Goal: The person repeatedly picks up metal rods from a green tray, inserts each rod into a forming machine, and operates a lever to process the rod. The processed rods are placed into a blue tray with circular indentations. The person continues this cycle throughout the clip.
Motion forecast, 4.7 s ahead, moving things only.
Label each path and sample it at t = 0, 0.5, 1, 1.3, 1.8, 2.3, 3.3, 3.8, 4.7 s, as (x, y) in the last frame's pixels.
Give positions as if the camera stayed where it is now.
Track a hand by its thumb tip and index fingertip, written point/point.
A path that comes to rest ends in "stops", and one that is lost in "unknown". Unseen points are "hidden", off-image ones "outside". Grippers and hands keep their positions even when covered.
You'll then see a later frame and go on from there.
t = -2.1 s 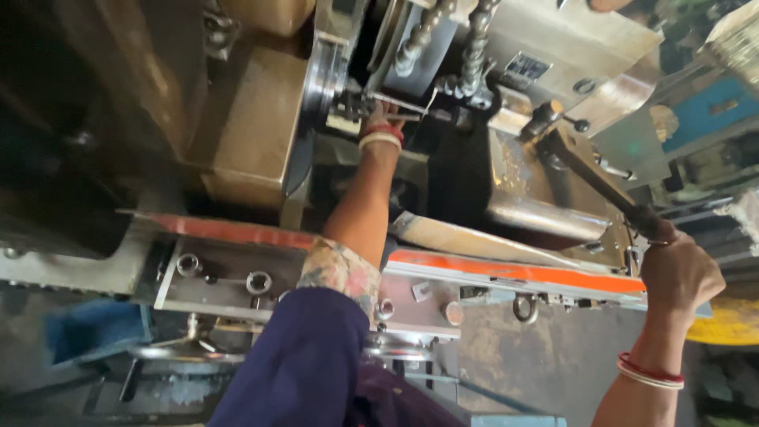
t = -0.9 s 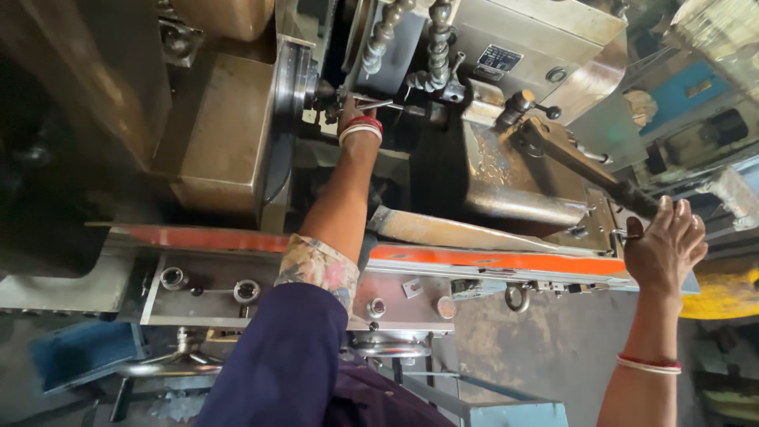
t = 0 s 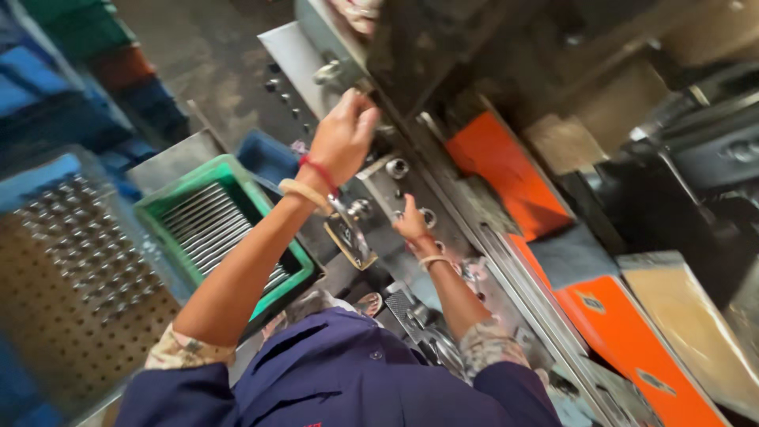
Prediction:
steel rod: (478, 174) (261, 172) (199, 193) (160, 206) (139, 258) (122, 299) hidden hidden hidden
steel rod: hidden hidden hidden hidden (230, 243) (236, 247) (233, 263) (234, 254) (251, 253)
left hand: (378, 110)/(369, 104) (268, 154)/(267, 171) (238, 181)/(236, 199) (164, 179)/(178, 199) (133, 303)/(128, 304) (132, 297)/(134, 305) (217, 215)/(227, 217) (247, 235)/(252, 253) (273, 245)/(270, 259)
right hand: (386, 217)/(401, 186) (298, 175)/(294, 196) (243, 200)/(257, 207) (222, 230)/(222, 228) (230, 246)/(230, 242) (222, 257)/(220, 251) (233, 291)/(248, 283) (263, 285)/(261, 278) (272, 282)/(294, 302)

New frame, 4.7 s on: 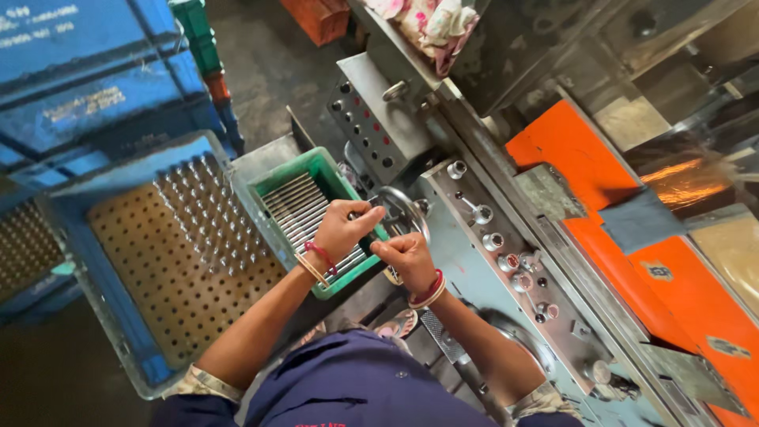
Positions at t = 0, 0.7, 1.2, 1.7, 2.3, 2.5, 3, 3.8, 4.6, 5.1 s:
steel rod: (358, 219) (326, 213) (605, 120) (658, 194) (665, 222) (664, 222) (663, 222) hidden (671, 219) (669, 219)
left hand: (379, 212)/(373, 227) (329, 172)/(331, 174) (656, 79)/(653, 82) (719, 162)/(713, 162) (675, 224)/(673, 224) (672, 229)/(668, 230) (668, 230)/(663, 230) (692, 209)/(686, 212) (709, 165)/(701, 173) (702, 165)/(693, 181)
right hand: (375, 245)/(391, 266) (504, 391)/(511, 400) outside outside outside outside outside outside outside outside

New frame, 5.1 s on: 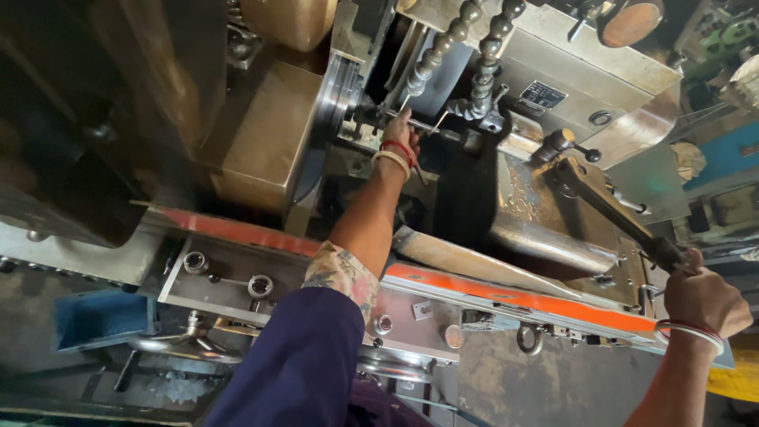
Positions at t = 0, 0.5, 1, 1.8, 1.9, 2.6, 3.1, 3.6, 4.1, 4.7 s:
steel rod: (417, 123) (421, 124) (416, 124) hidden hidden (411, 132) (401, 138) (294, 160) (15, 380) hidden
steel rod: (416, 166) (418, 166) (412, 166) (418, 166) (419, 166) (415, 125) (416, 122) hidden hidden hidden
small ball-tipped control lever: (235, 282) (235, 282) (235, 282) (235, 282) (235, 282) (235, 282) (235, 282) (275, 298) (229, 287) (229, 287)
left hand: (407, 101)/(410, 120) (406, 100)/(412, 114) (391, 93)/(396, 100) (409, 152)/(406, 138) (404, 153)/(404, 140) (384, 107)/(389, 106) (393, 104)/(398, 101) (317, 173)/(285, 157) (14, 354)/(35, 370) outside
right hand: (695, 259)/(694, 287) (698, 261)/(693, 284) (700, 268)/(692, 286) (704, 256)/(692, 270) (705, 256)/(695, 272) (698, 267)/(696, 293) (668, 274)/(698, 271) (255, 304)/(247, 282) (120, 347)/(132, 348) outside

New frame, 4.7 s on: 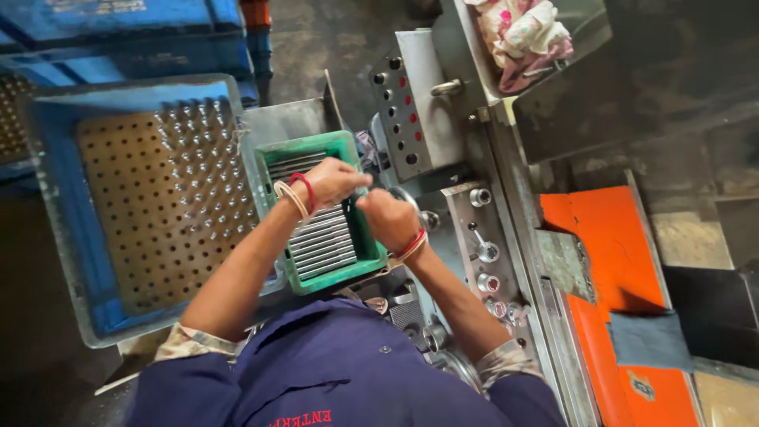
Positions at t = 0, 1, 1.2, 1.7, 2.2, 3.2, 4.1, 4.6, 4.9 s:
steel rod: hidden (314, 212) (313, 212) (264, 210) (305, 222) (336, 248) (302, 212) (630, 233) (708, 287)
left hand: (371, 176)/(359, 191) (222, 233)/(221, 234) (225, 232)/(222, 236) (222, 183)/(228, 217) (294, 181)/(304, 190) (362, 240)/(358, 253) (310, 168)/(312, 168) (712, 204)/(703, 205) outside
right hand: (362, 201)/(368, 206) (309, 216)/(310, 217) (303, 220)/(304, 217) (292, 228)/(294, 227) (313, 251)/(325, 248) (349, 287)/(358, 298) (446, 423)/outside outside outside

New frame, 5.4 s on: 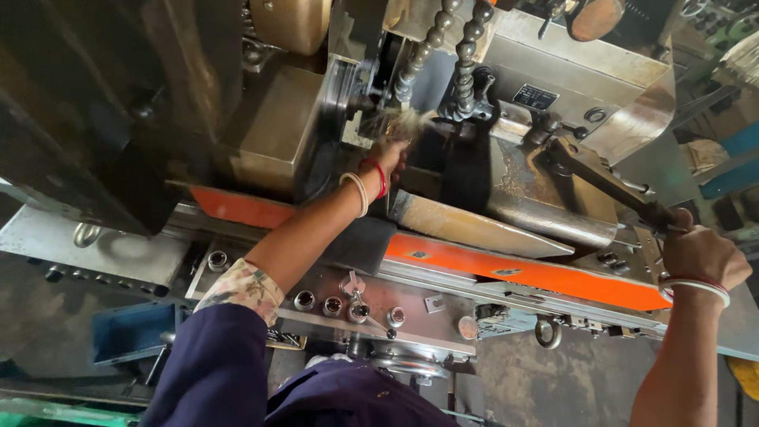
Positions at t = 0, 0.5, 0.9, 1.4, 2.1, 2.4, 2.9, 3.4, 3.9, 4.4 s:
steel rod: (389, 185) (416, 170) (415, 169) (417, 170) (417, 171) (420, 168) (426, 163) (420, 168) (421, 165) (432, 168)
long dark machine lever: (614, 187) (611, 185) (611, 187) (612, 185) (612, 185) (610, 186) (616, 194) (619, 197) (622, 202) (625, 196)
left hand: (411, 137)/(408, 146) (414, 164)/(411, 169) (414, 163)/(413, 167) (418, 169)/(416, 172) (419, 165)/(416, 171) (424, 124)/(418, 128) (412, 105)/(416, 113) (409, 107)/(412, 122) (399, 105)/(414, 114) (400, 127)/(403, 126)
right hand: (685, 213)/(690, 248) (686, 223)/(688, 252) (687, 221)/(690, 251) (690, 223)/(690, 248) (691, 222)/(691, 242) (692, 220)/(691, 244) (698, 226)/(699, 258) (701, 238)/(702, 266) (708, 242)/(708, 267) (705, 240)/(708, 269)

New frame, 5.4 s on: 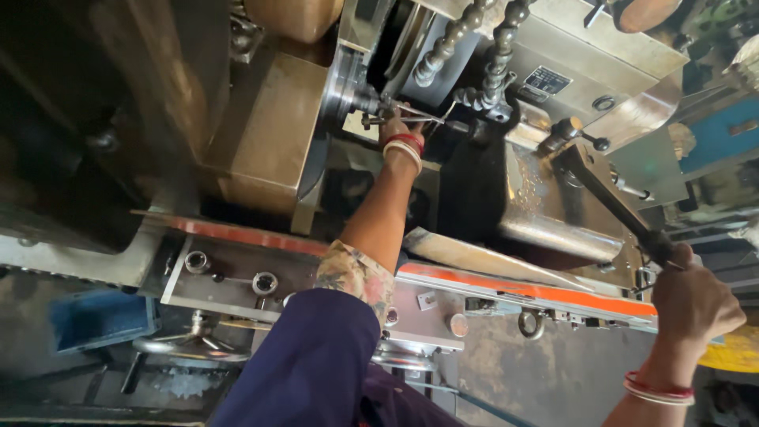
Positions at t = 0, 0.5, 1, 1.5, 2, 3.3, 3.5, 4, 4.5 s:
steel rod: (415, 120) (431, 136) (121, 222) outside outside outside hidden hidden hidden
small ball-tipped control lever: (240, 281) (246, 275) (252, 270) (234, 284) stops
left hand: (389, 98)/(391, 95) (431, 99)/(430, 95) (180, 212)/(124, 200) outside outside outside outside outside outside
right hand: (684, 257)/(690, 282) (645, 288)/(679, 277) (218, 291)/(219, 243) (59, 380)/(79, 391) outside outside outside outside outside

